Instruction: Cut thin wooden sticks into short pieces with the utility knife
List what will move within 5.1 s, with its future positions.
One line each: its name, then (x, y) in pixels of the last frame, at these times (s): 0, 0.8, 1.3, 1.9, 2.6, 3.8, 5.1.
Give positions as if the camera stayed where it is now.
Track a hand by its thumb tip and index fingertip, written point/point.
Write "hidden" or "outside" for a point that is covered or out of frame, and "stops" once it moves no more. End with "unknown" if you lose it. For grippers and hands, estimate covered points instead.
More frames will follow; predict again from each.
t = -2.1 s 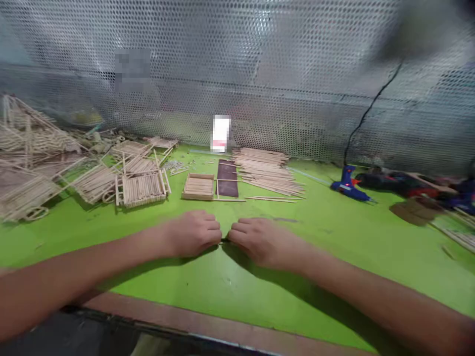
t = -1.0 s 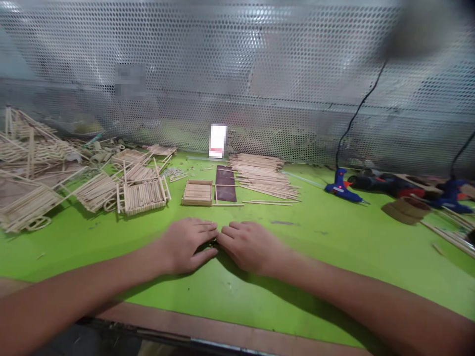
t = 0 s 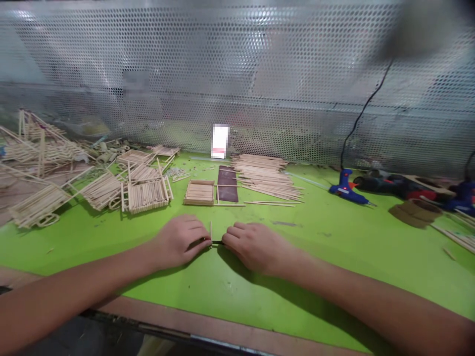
left hand: (213, 243)/(208, 243) (207, 230)/(198, 239) (214, 247)/(218, 225) (215, 256)/(224, 225) (211, 257)/(222, 229) (212, 256)/(224, 229) (204, 238)/(197, 245)
right hand: (232, 246)/(228, 247) (232, 242)/(227, 241) (229, 244)/(225, 242) (230, 244)/(225, 240) (233, 242)/(228, 240) (234, 247)/(230, 247) (224, 243)/(218, 243)

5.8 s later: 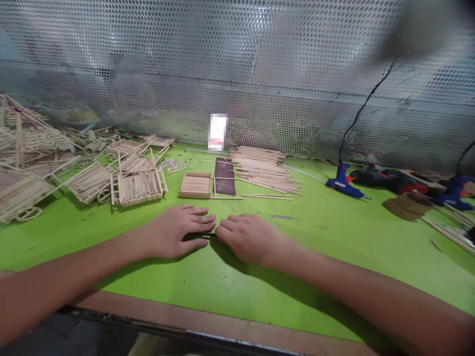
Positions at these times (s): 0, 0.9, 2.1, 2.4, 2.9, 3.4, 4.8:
red and black utility knife: (235, 235) (239, 237) (235, 237) (234, 237) (231, 235) (258, 228) (266, 210)
thin wooden stick: (209, 229) (212, 230) (206, 226) (205, 225) (200, 230) (212, 217) (228, 221)
left hand: (207, 244)/(217, 227) (212, 236)/(217, 223) (204, 239)/(210, 230) (203, 235)/(198, 236) (186, 215)/(204, 212) (230, 223)/(219, 231) (218, 226)/(229, 222)
right hand: (225, 239)/(221, 237) (230, 239)/(227, 239) (225, 240)/(219, 238) (222, 239)/(217, 239) (216, 233)/(216, 235) (243, 205)/(244, 217) (234, 228)/(235, 232)

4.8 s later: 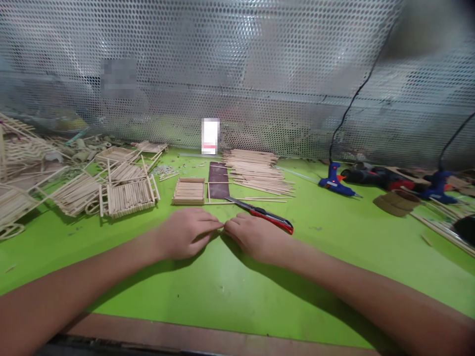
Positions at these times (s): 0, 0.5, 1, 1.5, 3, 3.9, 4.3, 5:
left hand: (213, 232)/(224, 228) (217, 239)/(227, 231) (221, 235)/(227, 234) (219, 226)/(219, 228) (199, 200)/(200, 209) (152, 174)/(152, 175) (150, 175)/(150, 179) (147, 180)/(139, 185)

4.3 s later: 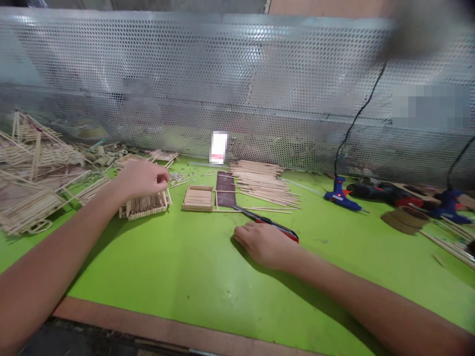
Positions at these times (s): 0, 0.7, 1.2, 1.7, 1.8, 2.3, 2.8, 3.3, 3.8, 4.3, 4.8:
left hand: (163, 182)/(162, 185) (159, 187)/(152, 190) (161, 186)/(154, 189) (184, 196)/(183, 200) (189, 204)/(184, 211) (190, 207)/(201, 210) (192, 209)/(202, 210) (190, 210)/(198, 213) (188, 210)/(196, 213) (190, 210)/(197, 213) (186, 211)/(193, 214)
right hand: (237, 239)/(244, 245) (237, 239)/(244, 245) (237, 239)/(244, 245) (238, 242)/(231, 242) (237, 243)/(227, 242) stops

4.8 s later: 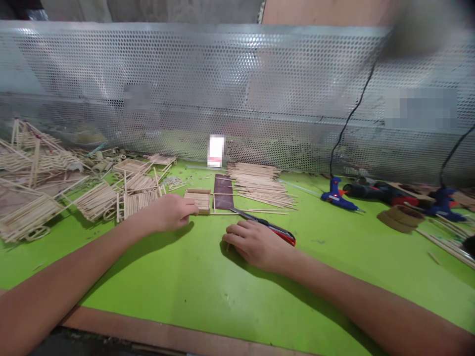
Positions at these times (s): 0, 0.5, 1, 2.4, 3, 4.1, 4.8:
red and black utility knife: (264, 224) (264, 224) (264, 224) (261, 224) (259, 237) (251, 240) (252, 232)
thin wooden stick: hidden hidden hidden (227, 247) (227, 247) (227, 242) (220, 231)
left hand: (185, 214)/(192, 217) (188, 214)/(196, 216) (187, 212)/(194, 217) (187, 214)/(195, 217) (190, 214)/(194, 220) (221, 252)/(227, 249) (218, 243)/(222, 244)
right hand: (232, 244)/(225, 241) (232, 245)/(225, 242) (233, 246)/(225, 245) (246, 218)/(249, 217) (244, 235)/(242, 239) (238, 245)/(240, 246) (241, 231)/(242, 235)

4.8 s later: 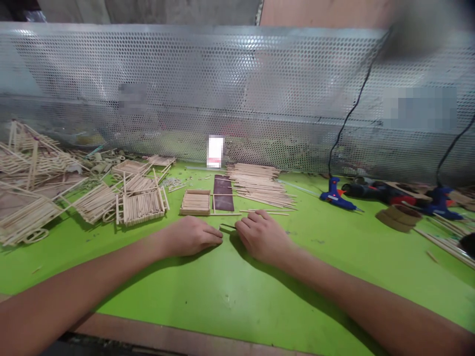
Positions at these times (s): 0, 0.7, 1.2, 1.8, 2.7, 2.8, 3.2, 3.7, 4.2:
red and black utility knife: (252, 232) (254, 231) (253, 232) (247, 239) (244, 238) (244, 238) (245, 238) (246, 254) (249, 260)
thin wooden stick: (220, 232) (219, 229) (218, 232) (215, 231) (216, 234) (216, 234) (217, 235) (219, 255) (219, 259)
left hand: (218, 244)/(222, 245) (214, 238)/(218, 240) (219, 243)/(219, 243) (206, 225)/(213, 225) (212, 238)/(207, 241) (211, 239)/(206, 241) (211, 239)/(206, 242) (212, 261)/(205, 265) (208, 267)/(206, 274)
right hand: (241, 232)/(242, 235) (241, 229)/(244, 233) (240, 230)/(243, 233) (238, 243)/(232, 242) (232, 242)/(232, 244) (231, 241)/(232, 244) (231, 240)/(233, 244) (239, 259)/(237, 264) (239, 266)/(238, 272)

